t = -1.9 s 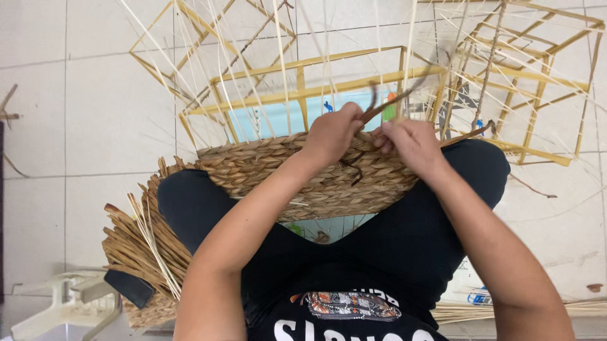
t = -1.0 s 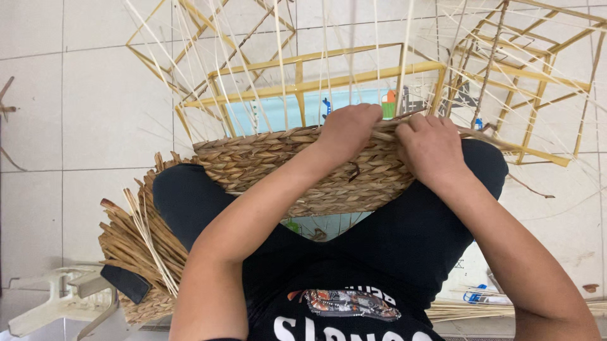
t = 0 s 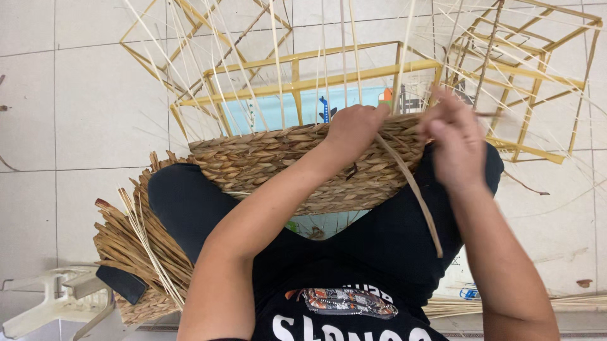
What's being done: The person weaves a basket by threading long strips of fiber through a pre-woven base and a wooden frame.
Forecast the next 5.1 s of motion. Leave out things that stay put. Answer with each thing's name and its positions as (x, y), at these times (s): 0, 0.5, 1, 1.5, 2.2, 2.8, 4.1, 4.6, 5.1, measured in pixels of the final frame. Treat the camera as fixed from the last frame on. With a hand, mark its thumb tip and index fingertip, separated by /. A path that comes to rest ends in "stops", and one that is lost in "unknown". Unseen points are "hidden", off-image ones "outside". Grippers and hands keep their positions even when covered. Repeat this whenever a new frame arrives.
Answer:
woven basket on yellow frame: (302, 154) (302, 157) (303, 156) (303, 157) (301, 157) (298, 159) (289, 144) stops
short brown fiber strip: (415, 188) (424, 190) (479, 135) hidden hidden hidden hidden hidden hidden
brown fiber strip with blunt end: (455, 116) (478, 129) (401, 109) (471, 85) (474, 69) (437, 61) hidden hidden hidden
left hand: (371, 123)/(378, 115) (380, 118)/(384, 109) (390, 118)/(391, 114) (390, 120)/(385, 112) (386, 119)/(382, 114) (383, 122)/(377, 115) (124, 187)/(121, 181) (189, 231)/(176, 231) (185, 230)/(175, 224)
right hand: (436, 126)/(431, 101) (408, 135)/(415, 127) (412, 114)/(408, 105) (401, 119)/(401, 104) (398, 126)/(398, 122) (400, 120)/(400, 121) (442, 119)/(453, 120) (455, 132)/(460, 126) (450, 134)/(453, 127)

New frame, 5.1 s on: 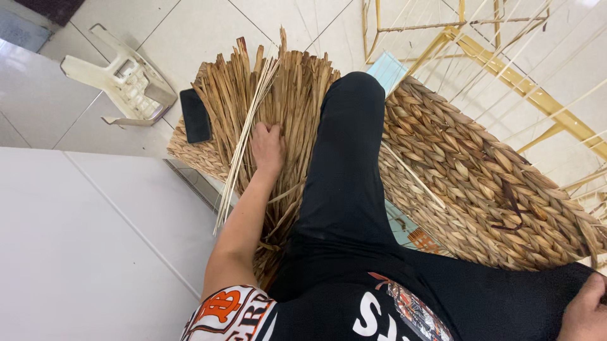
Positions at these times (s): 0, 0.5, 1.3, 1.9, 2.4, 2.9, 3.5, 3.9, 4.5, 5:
woven basket on yellow frame: (486, 169) (486, 169) (486, 169) (486, 169) (483, 179) (483, 178) (483, 178) (474, 177) (479, 181) (474, 177)
long tan fiber strip with dark tip: (273, 133) (282, 104) (510, 207) outside outside outside outside outside outside outside
left hand: (281, 136)/(279, 124) (292, 108)/(285, 108) (480, 196)/(488, 162) (565, 221)/(562, 217) outside (605, 247)/outside outside outside outside outside
right hand: (594, 283)/(596, 278) (599, 275)/(601, 273) (557, 258)/(563, 245) outside outside (606, 238)/outside outside outside outside outside

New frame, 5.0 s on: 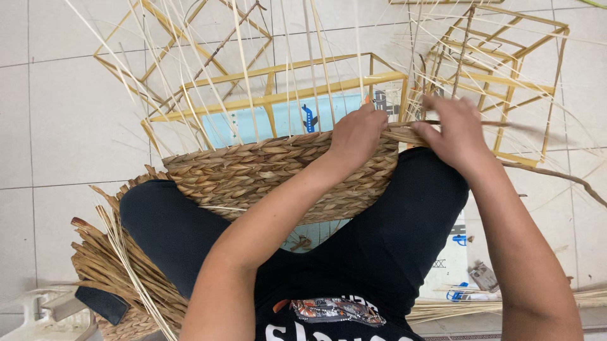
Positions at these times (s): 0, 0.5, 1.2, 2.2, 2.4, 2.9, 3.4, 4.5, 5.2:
brown fiber strip with blunt end: (474, 123) (405, 131) (408, 141) (406, 142) (420, 141) (424, 143) (435, 147) (434, 124) (400, 84)
long tan fiber strip with dark tip: (512, 165) (498, 156) (506, 75) (432, 55) (399, 51) (392, 85) (505, 58) (409, 264) (406, 269)
left hand: (379, 126)/(380, 127) (380, 118)/(381, 113) (389, 129)/(387, 126) (386, 127)/(383, 124) (385, 119)/(384, 116) (387, 120)/(387, 120) (382, 119)/(387, 119) stops
right hand: (418, 120)/(425, 100) (410, 141)/(419, 134) (400, 106)/(402, 113) (394, 96)/(397, 89) (409, 82)/(413, 82) (421, 89)/(417, 70) (529, 59)/(524, 64) (403, 117)/(400, 112) (390, 112)/(393, 116)

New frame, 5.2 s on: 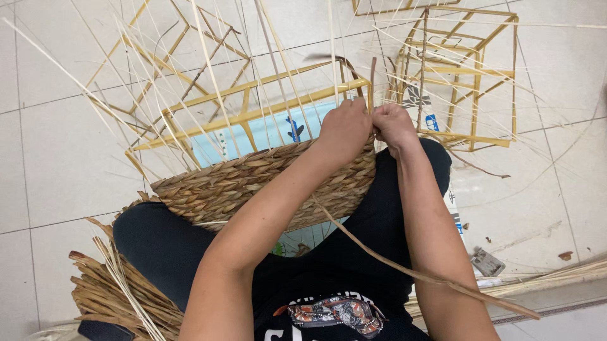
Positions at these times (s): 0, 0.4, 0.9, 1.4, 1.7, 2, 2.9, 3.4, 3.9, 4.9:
brown fiber strip with blunt end: (372, 87) (370, 84) (356, 103) (342, 106) (300, 187) (313, 193) (352, 210) (355, 208) (263, 156) (263, 172)
long tan fiber strip with dark tip: (398, 267) (399, 251) (417, 240) (419, 245) (440, 238) (358, 160) (283, 77) (195, 167) stops
left hand: (362, 126)/(359, 124) (363, 112)/(352, 103) (370, 127)/(355, 115) (366, 124)/(359, 126) (355, 130)/(356, 126) (372, 157)/(373, 151) (343, 128)/(338, 115) (349, 144)/(353, 133) (333, 128)/(334, 128) (327, 140)/(323, 125)
right hand: (369, 114)/(372, 118) (380, 96)/(363, 106) (376, 109)/(378, 110) (357, 136)/(354, 138) (384, 122)/(375, 112) (366, 119)/(367, 113) (360, 127)/(358, 122) (359, 109)/(358, 114) (348, 130)/(349, 123) (347, 131)/(342, 128)

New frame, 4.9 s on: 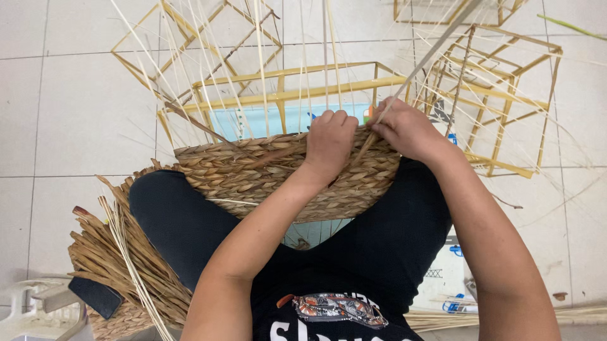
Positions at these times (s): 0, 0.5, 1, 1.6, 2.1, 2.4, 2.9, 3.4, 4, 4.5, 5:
brown fiber strip with blunt end: (285, 153) hidden hidden (346, 190) (313, 183) (317, 179) (344, 130) (287, 107) (339, 161) (321, 149) hidden
long tan fiber strip with dark tip: (218, 137) (218, 145) (248, 134) (249, 90) (252, 127) (241, 146) (244, 148) hidden hidden hidden (295, 165)
left hand: (354, 133)/(354, 116) (341, 129)/(339, 125) (309, 129)/(312, 120) (357, 117)/(356, 111) (343, 138)/(343, 116) (331, 140)/(333, 135) (334, 132)/(340, 125) (323, 127)/(320, 124) (342, 126)/(340, 121) (309, 134)/(309, 128) (197, 168)/(194, 168)
right hand: (374, 127)/(370, 123) (371, 112)/(370, 108) (356, 129)/(358, 124) (369, 131)/(373, 123) (361, 131)/(355, 125) (362, 118)/(359, 117) (359, 118)/(359, 119) (349, 130)/(348, 126) (353, 130)/(353, 121) (338, 125)/(337, 123) (348, 111)/(355, 78)

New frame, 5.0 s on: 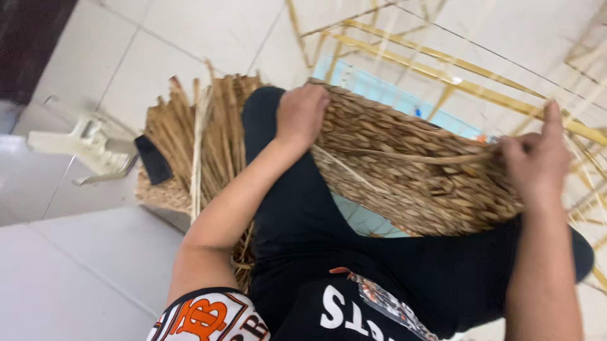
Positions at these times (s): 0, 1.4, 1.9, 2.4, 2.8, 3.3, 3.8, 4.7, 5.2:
woven basket on yellow frame: (417, 152) (421, 156) (425, 154) (425, 147) (425, 142) (419, 154) (419, 154) (422, 168) (418, 169)
long tan fiber strip with dark tip: (413, 157) (435, 186) (439, 184) (436, 176) (433, 170) (442, 177) (442, 177) (372, 147) (358, 133)
long tan fiber strip: hidden hidden hidden (232, 140) (221, 104) (333, 99) (377, 131) (373, 138) (372, 147)
left hand: (332, 106)/(330, 105) (339, 116)/(325, 85) (334, 113)/(320, 81) (246, 150)/(239, 145) (230, 113)/(228, 112) (409, 118)/(418, 116) (472, 161)/(478, 158) (462, 187)/(466, 173) (455, 158)/(463, 154)
right hand: (505, 139)/(539, 112) (526, 172)/(517, 182) (531, 165)/(519, 172) unknown

